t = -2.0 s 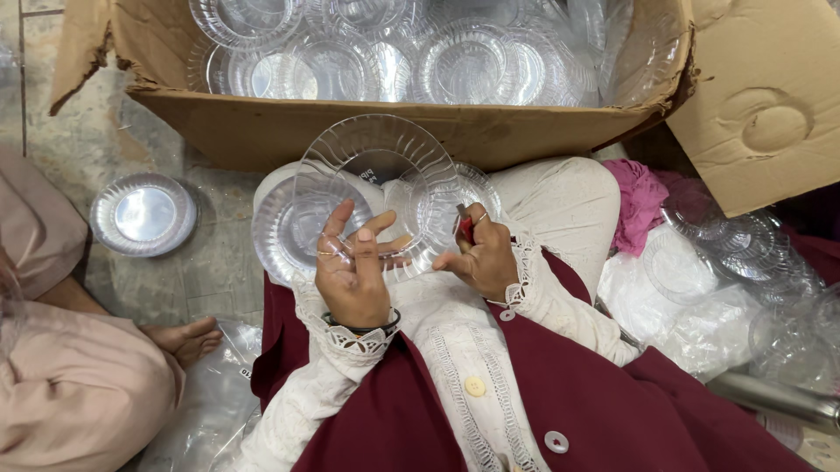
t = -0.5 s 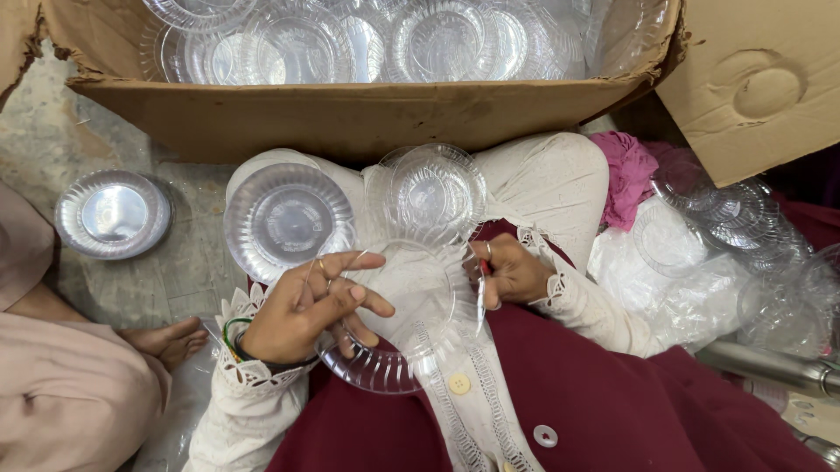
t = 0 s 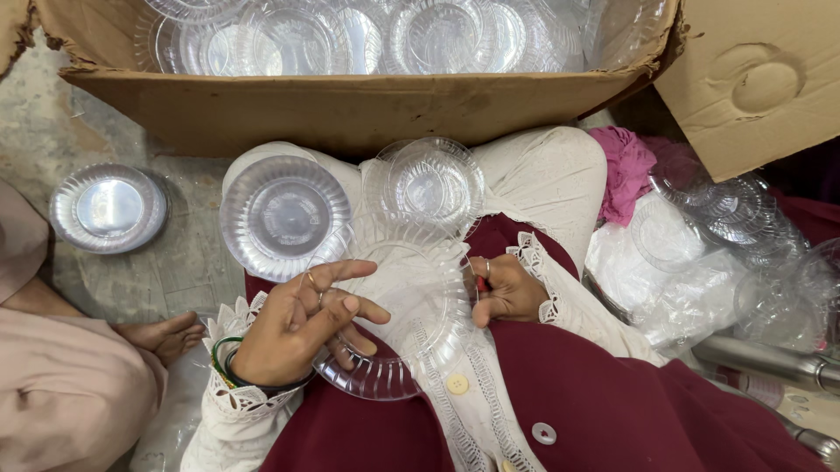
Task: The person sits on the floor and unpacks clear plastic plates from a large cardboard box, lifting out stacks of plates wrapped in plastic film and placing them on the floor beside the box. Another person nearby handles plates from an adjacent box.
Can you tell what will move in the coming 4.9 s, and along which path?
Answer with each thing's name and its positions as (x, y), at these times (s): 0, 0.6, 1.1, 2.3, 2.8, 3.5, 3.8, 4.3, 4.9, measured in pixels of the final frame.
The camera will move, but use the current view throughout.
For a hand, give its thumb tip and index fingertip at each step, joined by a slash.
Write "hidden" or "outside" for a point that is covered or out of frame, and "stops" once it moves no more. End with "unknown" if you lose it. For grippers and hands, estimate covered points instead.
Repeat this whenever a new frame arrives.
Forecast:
red-handled cutter knife: (480, 281) (519, 166) (466, 169) (475, 192) (456, 197) (445, 197) (442, 194) (444, 193) (423, 213)
clear plastic plate: (390, 319) (443, 183) (428, 186) hidden hidden hidden hidden hidden hidden
clear plastic plate: hidden hidden (291, 212) (356, 214) (362, 225) (349, 208) (345, 199) (348, 199) (323, 180)
left hand: (351, 302)/(366, 269) (243, 194)/(212, 180) (217, 200)/(212, 195) (318, 231)/(333, 218) (328, 241)/(341, 229) (315, 225)/(327, 211) (317, 219)/(326, 205) (321, 220)/(331, 204) (313, 212)/(320, 193)
right hand: (483, 326)/(480, 295) (494, 169)/(503, 167) (444, 182)/(460, 160) (459, 240)/(458, 178) (455, 265)/(458, 208) (431, 243)/(449, 207) (426, 248)/(449, 204) (432, 230)/(453, 208) (408, 234)/(421, 222)

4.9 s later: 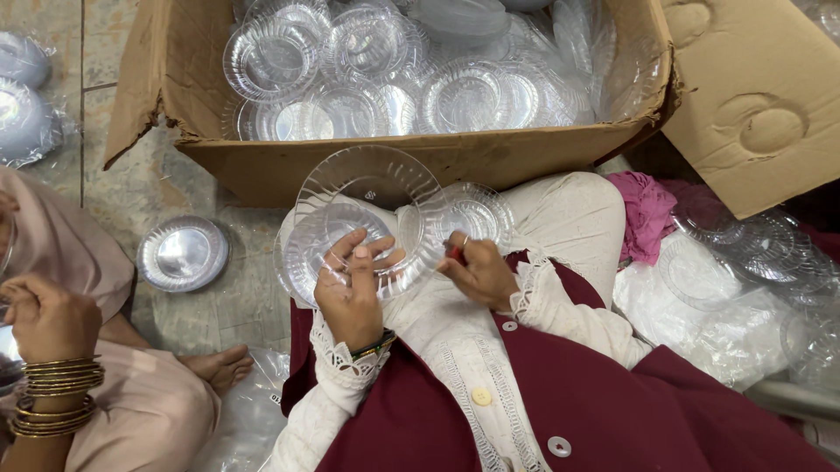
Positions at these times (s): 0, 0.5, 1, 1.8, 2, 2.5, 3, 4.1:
red-handled cutter knife: (454, 252) (519, 212) (541, 205) (550, 201) (566, 206) (475, 209) (483, 213) (559, 194)
stack of clear plastic plates: (336, 254) (336, 254) (348, 255) (364, 252) (363, 252) (332, 267) (375, 252) (375, 252)
clear plastic plate: (369, 222) (434, 224) (468, 222) hidden hidden hidden hidden hidden
clear plastic plate: hidden hidden hidden (466, 186) (489, 189) (458, 227) (460, 227) hidden
clear plastic plate: hidden hidden hidden hidden hidden hidden (332, 256) (484, 217)
left hand: (361, 249)/(365, 233) (364, 245)/(369, 233) (291, 247)/(282, 246) (333, 250)/(302, 232) (333, 249)/(309, 241) (299, 269)/(279, 260) (268, 249)/(269, 251) (317, 233)/(316, 229)
right hand: (441, 270)/(452, 261) (492, 214)/(490, 220) (521, 210)/(533, 198) (524, 198)/(521, 206) (542, 201)/(540, 205) (460, 214)/(468, 203) (463, 219)/(468, 210) (536, 192)/(550, 193)

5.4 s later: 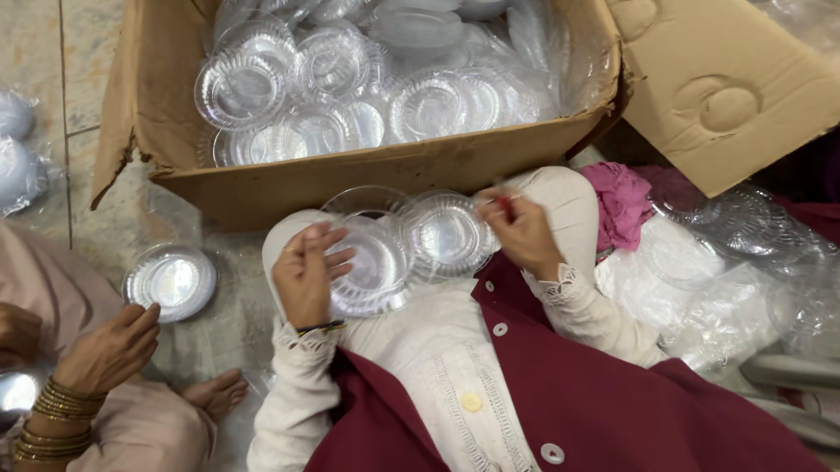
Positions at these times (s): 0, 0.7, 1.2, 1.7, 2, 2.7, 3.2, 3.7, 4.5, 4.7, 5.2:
red-handled cutter knife: (504, 206) (515, 200) (503, 234) (492, 245) (481, 243) (478, 235) (469, 233) (463, 230) (537, 204) (525, 202) (483, 215)
clear plastic plate: (371, 246) (401, 233) (411, 262) (409, 266) (397, 253) (390, 235) (381, 217) (378, 203) (473, 205) (447, 230) (447, 230)
left hand: (310, 233)/(326, 226) (369, 248)/(378, 233) (369, 266)/(382, 252) (367, 268)/(380, 254) (359, 262)/(370, 247) (360, 250)/(367, 236) (357, 241)/(361, 225) (362, 232)/(360, 213) (332, 248)/(292, 236) (313, 262)/(302, 261) (281, 249)/(289, 249)
right hand: (479, 209)/(481, 202) (516, 186)/(493, 184) (493, 291)/(487, 224) (494, 299)/(485, 250) (482, 293)/(481, 247) (465, 284)/(478, 241) (446, 271)/(459, 232) (435, 267)/(458, 231) (513, 204)/(513, 209) (499, 209)/(521, 189) (458, 218)/(457, 214)

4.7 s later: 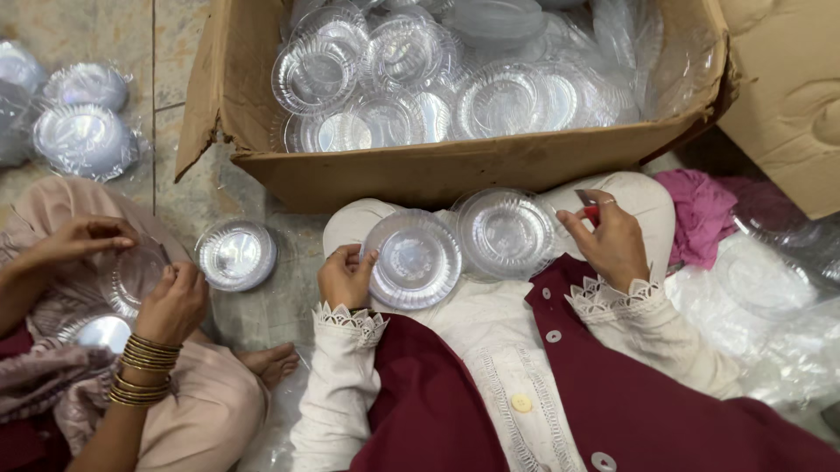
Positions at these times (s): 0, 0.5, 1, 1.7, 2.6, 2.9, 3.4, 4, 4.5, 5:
red-handled cutter knife: (591, 210) (545, 221) (500, 253) (528, 225) (519, 228) (514, 229) (498, 234) (487, 236) (559, 179) (576, 183)
clear plastic plate: hidden (400, 238) (410, 220) (436, 251) (430, 232) (423, 227) (413, 210) (385, 191) (465, 166) (478, 189)
left hand: (367, 250)/(357, 248) (343, 237)/(349, 237) (400, 250)/(397, 226) (408, 267)/(418, 255) (407, 255)/(416, 241) (405, 250)/(411, 235) (403, 240)/(405, 225) (392, 224)/(394, 208) (380, 221)/(383, 196) (381, 224)/(394, 215)
right hand: (562, 215)/(587, 196) (519, 221)/(517, 216) (477, 246)/(478, 252) (514, 292)/(524, 225) (507, 276)/(520, 235) (500, 285)/(509, 233) (474, 266)/(495, 233) (466, 248)/(468, 236) (527, 180)/(524, 183) (547, 185)/(545, 190)

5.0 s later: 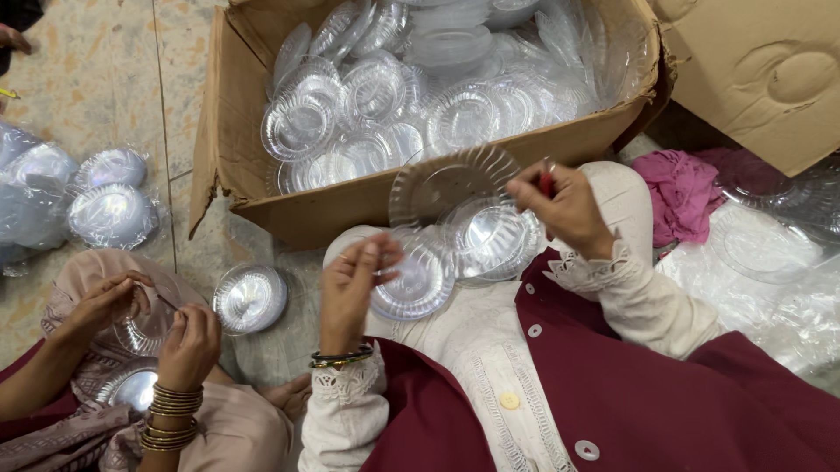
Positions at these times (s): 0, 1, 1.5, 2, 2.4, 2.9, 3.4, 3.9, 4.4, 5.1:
red-handled cutter knife: (546, 182) (511, 220) (495, 251) (510, 232) (571, 202) (573, 208) (562, 200) (516, 207) (501, 238) (492, 233)
clear plastic plate: (457, 203) (490, 235) hidden hidden hidden hidden hidden hidden hidden hidden
clear plastic plate: hidden (392, 256) (402, 234) (422, 238) (487, 208) hidden hidden hidden hidden hidden
clear plastic plate: hidden hidden hidden hidden hidden hidden (357, 265) (420, 252) (423, 254) (419, 240)
left hand: (371, 250)/(384, 240) (336, 256)/(345, 258) (385, 258)/(394, 239) (364, 251)/(379, 237) (379, 254)/(351, 244) (360, 268)/(359, 268) (310, 270)/(320, 271) (362, 242)/(372, 244) (363, 244)/(375, 246) (357, 242)/(369, 241)
right hand: (519, 189)/(519, 194) (489, 227)/(486, 225) (468, 243)/(469, 248) (482, 231)/(482, 235) (544, 205)/(544, 205) (550, 206)/(550, 210) (541, 209)/(558, 205) (493, 212)/(490, 215) (489, 289)/(497, 241) (481, 278)/(495, 238)

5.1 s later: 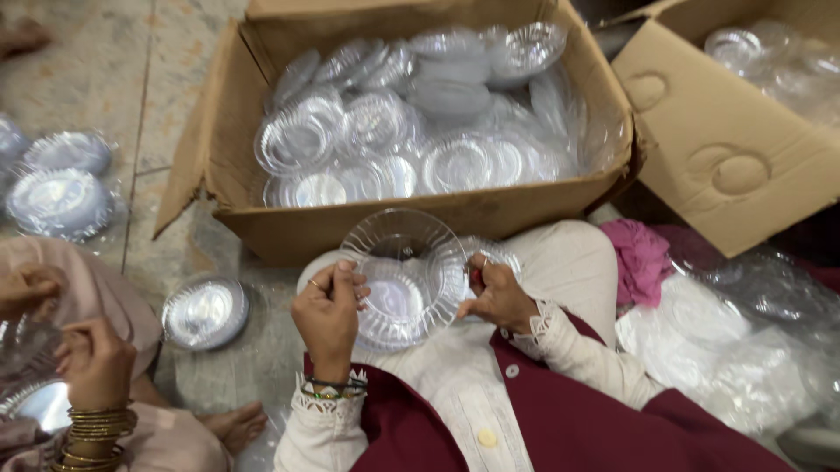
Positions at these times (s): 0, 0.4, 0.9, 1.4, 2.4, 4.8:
red-handled cutter knife: (474, 274) (468, 281) (477, 281) (472, 291) (476, 273) (480, 263)
clear plastic plate: (403, 271) (399, 272) (403, 259) (401, 273) (392, 266) (466, 276)
left hand: (342, 265)/(353, 266) (341, 263)/(352, 264) (352, 264)/(361, 266) (381, 291)/(382, 292) (399, 295)/(405, 296) (351, 283)/(328, 273)
right hand: (459, 317)/(475, 279) (453, 307)/(471, 287) (453, 310)/(476, 283) (452, 308)/(470, 295) (449, 296)/(470, 274) (462, 277)/(470, 263)

